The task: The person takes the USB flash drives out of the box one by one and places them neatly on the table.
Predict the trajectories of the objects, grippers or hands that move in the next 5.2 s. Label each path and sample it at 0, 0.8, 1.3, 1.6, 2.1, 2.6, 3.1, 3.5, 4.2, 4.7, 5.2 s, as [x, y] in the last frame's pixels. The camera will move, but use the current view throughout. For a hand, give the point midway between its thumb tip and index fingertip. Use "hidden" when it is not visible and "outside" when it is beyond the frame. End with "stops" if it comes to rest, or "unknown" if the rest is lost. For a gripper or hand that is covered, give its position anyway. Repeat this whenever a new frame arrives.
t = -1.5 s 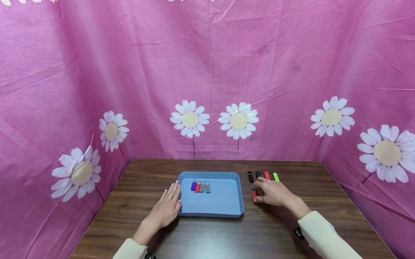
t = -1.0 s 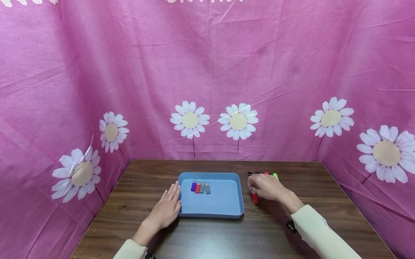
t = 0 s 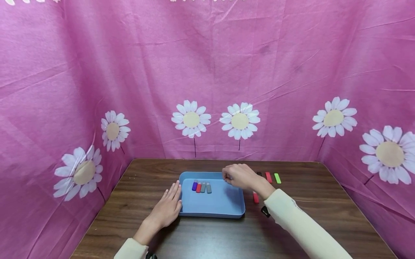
right hand: [230, 182] [215, 179] [205, 182] [201, 182] [198, 182] [196, 184] [196, 190] [195, 190] [196, 191] [196, 190] [199, 189]

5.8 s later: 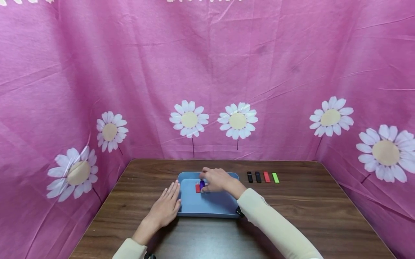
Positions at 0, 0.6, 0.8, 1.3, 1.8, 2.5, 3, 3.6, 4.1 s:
purple USB flash drive: [202, 183] [208, 183] [210, 183] [219, 183] [230, 182] [241, 182] [247, 183] [254, 184] [260, 186]
right hand: [203, 187] [209, 187] [212, 186] [220, 186] [232, 186] [244, 185] [250, 185] [257, 186] [263, 188]

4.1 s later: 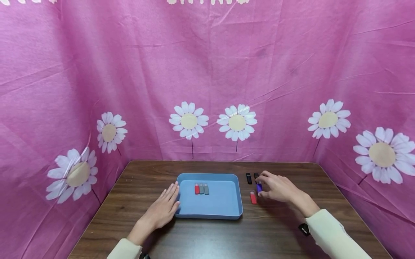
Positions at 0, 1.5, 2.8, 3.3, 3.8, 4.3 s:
purple USB flash drive: [259, 188] [262, 197] stops
right hand: [262, 190] [264, 200] [265, 200] [265, 196] [255, 191] [240, 185]

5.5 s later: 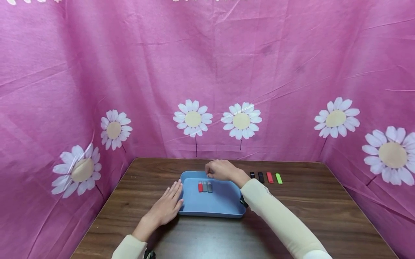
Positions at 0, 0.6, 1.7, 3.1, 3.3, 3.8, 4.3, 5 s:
gray USB flash drive: [205, 187] [204, 186] [207, 183] [217, 182] [219, 182] [226, 182] [235, 183] [252, 186]
right hand: [211, 177] [208, 190] [209, 187] [219, 186] [221, 185] [228, 186] [237, 187] [255, 187]

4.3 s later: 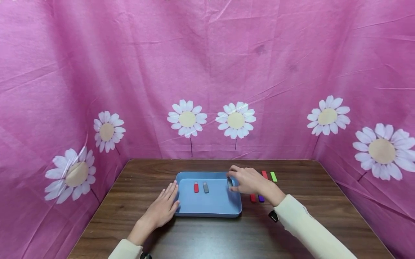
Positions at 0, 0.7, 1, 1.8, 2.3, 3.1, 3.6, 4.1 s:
gray USB flash drive: [230, 183] [247, 185] [254, 185] [267, 189] [270, 192] [270, 196] stops
right hand: [233, 186] [251, 186] [257, 186] [270, 191] [274, 194] [272, 198] stops

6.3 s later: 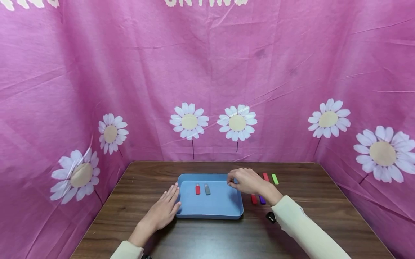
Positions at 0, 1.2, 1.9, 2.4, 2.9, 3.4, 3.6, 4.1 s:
right hand: [234, 187] [210, 185] [201, 185] [198, 191] stops

